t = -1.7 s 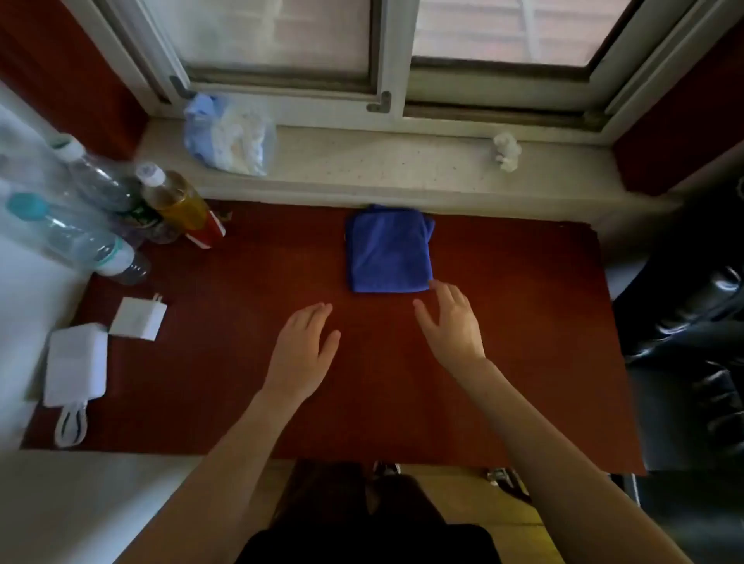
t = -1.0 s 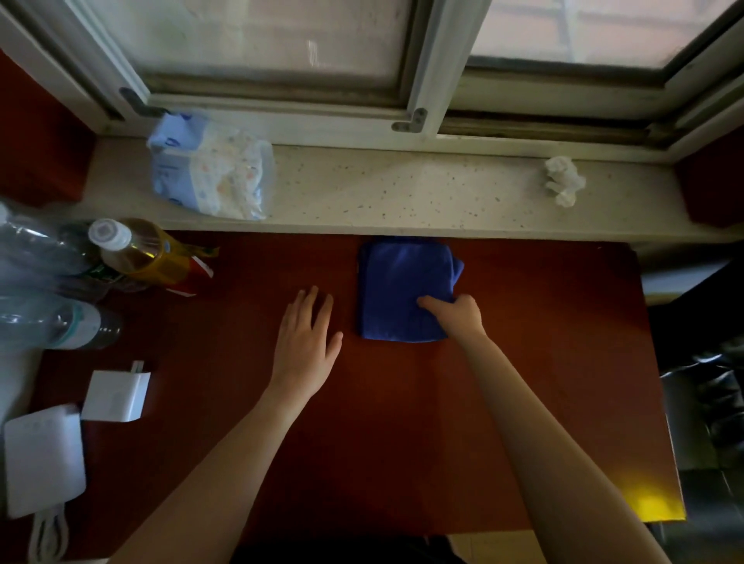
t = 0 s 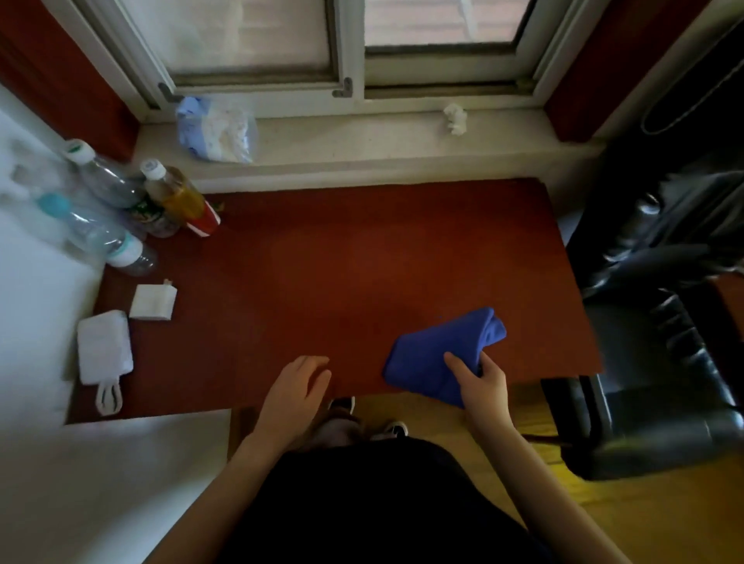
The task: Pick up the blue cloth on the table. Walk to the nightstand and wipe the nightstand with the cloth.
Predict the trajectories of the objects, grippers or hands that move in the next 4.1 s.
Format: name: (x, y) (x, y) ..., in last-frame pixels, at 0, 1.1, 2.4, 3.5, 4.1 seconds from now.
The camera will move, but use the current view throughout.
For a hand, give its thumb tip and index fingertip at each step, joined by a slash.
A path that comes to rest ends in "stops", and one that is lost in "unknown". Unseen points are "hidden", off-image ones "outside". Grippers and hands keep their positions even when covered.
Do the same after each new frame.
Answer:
blue cloth: (442, 356) outside outside outside outside
left hand: (327, 369)/(329, 358) outside outside outside outside
right hand: (447, 351)/(450, 347) outside outside outside outside

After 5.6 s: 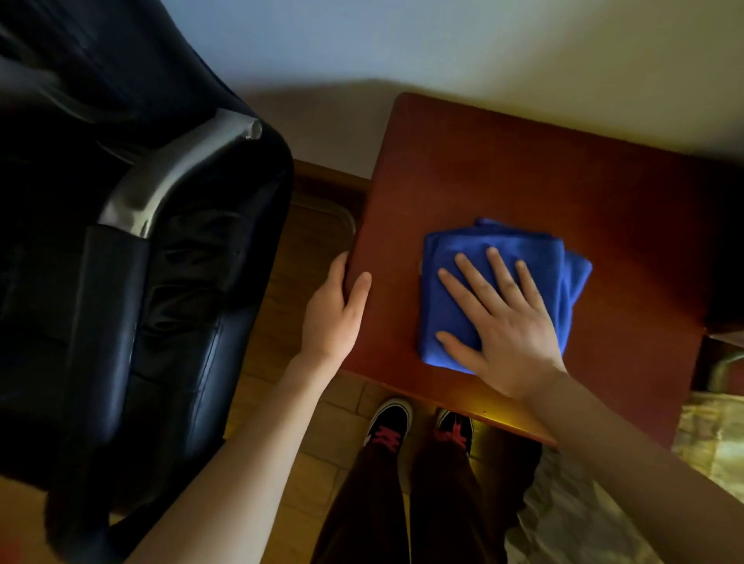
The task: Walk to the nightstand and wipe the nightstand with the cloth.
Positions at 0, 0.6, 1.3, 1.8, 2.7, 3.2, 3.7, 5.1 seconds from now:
blue cloth: (498, 297) (447, 182) (452, 209) (466, 291) (540, 303) (607, 244) (655, 286) (581, 391)
left hand: (365, 273)/(351, 252) (349, 268)/(347, 251) (349, 268)/(349, 251) (351, 269)/(350, 251) (353, 270)/(354, 252) stops
right hand: (443, 331)/(451, 271) (400, 240)/(410, 187) (403, 208)/(419, 159) (412, 295)/(432, 242) (485, 298)/(514, 251) (559, 224)/(591, 181) (613, 269)/(647, 226) (593, 410)/(618, 438)

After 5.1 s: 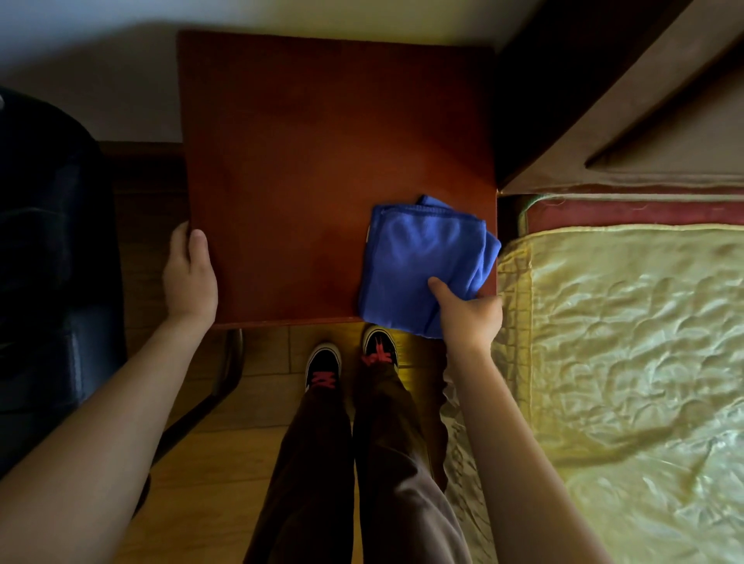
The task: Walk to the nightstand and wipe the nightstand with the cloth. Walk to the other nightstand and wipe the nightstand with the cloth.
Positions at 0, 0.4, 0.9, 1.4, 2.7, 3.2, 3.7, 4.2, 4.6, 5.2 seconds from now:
blue cloth: (424, 267) (453, 265) hidden hidden hidden hidden outside outside outside outside
left hand: (197, 231)/(199, 220) (178, 260)/(177, 238) unknown
right hand: (433, 277)/(459, 292) (448, 254)/(453, 262) unknown

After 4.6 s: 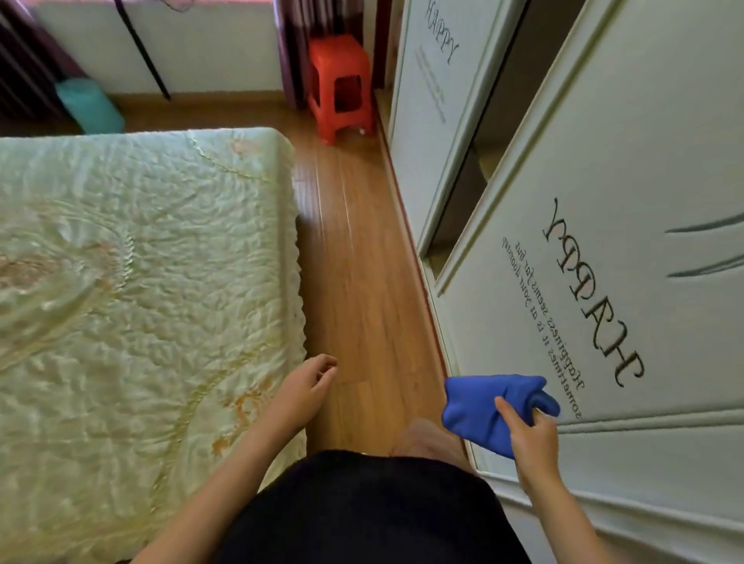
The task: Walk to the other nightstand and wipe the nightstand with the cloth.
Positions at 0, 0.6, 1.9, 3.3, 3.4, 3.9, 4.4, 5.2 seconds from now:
blue cloth: (494, 410) (452, 201) (347, 11) outside outside outside outside outside
left hand: (336, 368)/(341, 362) (341, 228)/(344, 232) (274, 25)/(278, 28) outside outside outside outside outside
right hand: (497, 397)/(502, 404) (451, 192)/(454, 195) (345, 5)/(348, 10) outside outside outside outside outside

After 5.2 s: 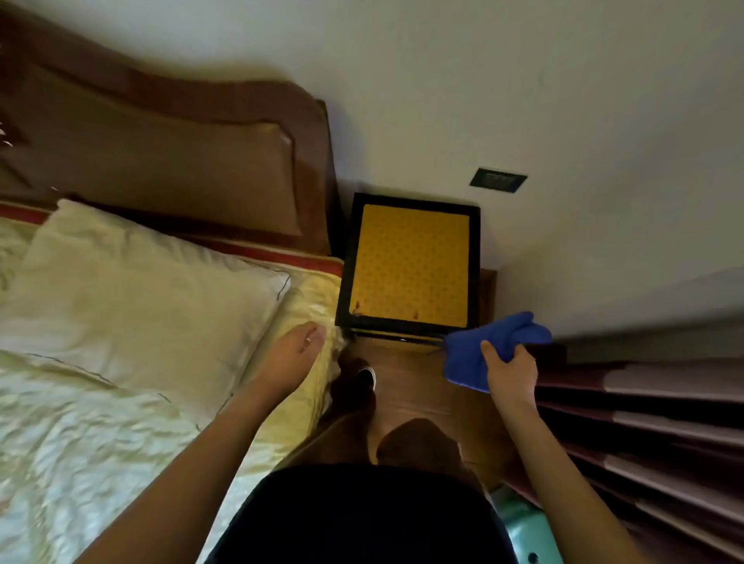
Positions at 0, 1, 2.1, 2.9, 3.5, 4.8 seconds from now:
blue cloth: (491, 351) (443, 293) (446, 305) (431, 302) (414, 210) (376, 234)
left hand: (323, 331)/(325, 339) (352, 277)/(348, 274) (351, 277)/(347, 273) (351, 277)/(348, 271) (350, 277)/(347, 271) (338, 276)/(344, 271)
right hand: (485, 340)/(495, 339) (420, 302)/(426, 279) (423, 314)/(427, 291) (408, 311)/(415, 288) (394, 208)/(400, 192) (354, 241)/(357, 221)

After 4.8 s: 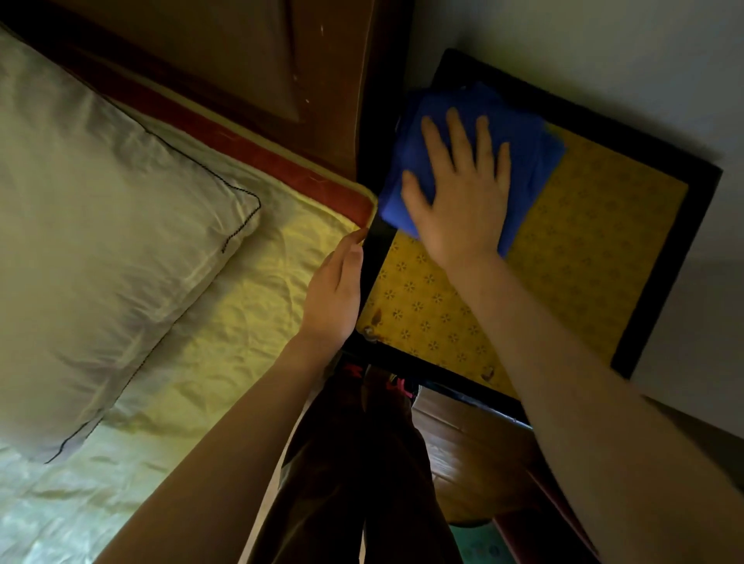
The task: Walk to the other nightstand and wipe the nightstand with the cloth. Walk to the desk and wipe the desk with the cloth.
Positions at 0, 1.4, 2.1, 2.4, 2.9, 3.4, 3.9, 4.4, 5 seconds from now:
blue cloth: (467, 171) (501, 302) outside hidden hidden hidden hidden outside outside
left hand: (355, 244)/(370, 230) (372, 258)/(371, 241) (433, 348)/(431, 318) unknown
right hand: (411, 174)/(433, 125) (508, 328)/(574, 322) outside unknown

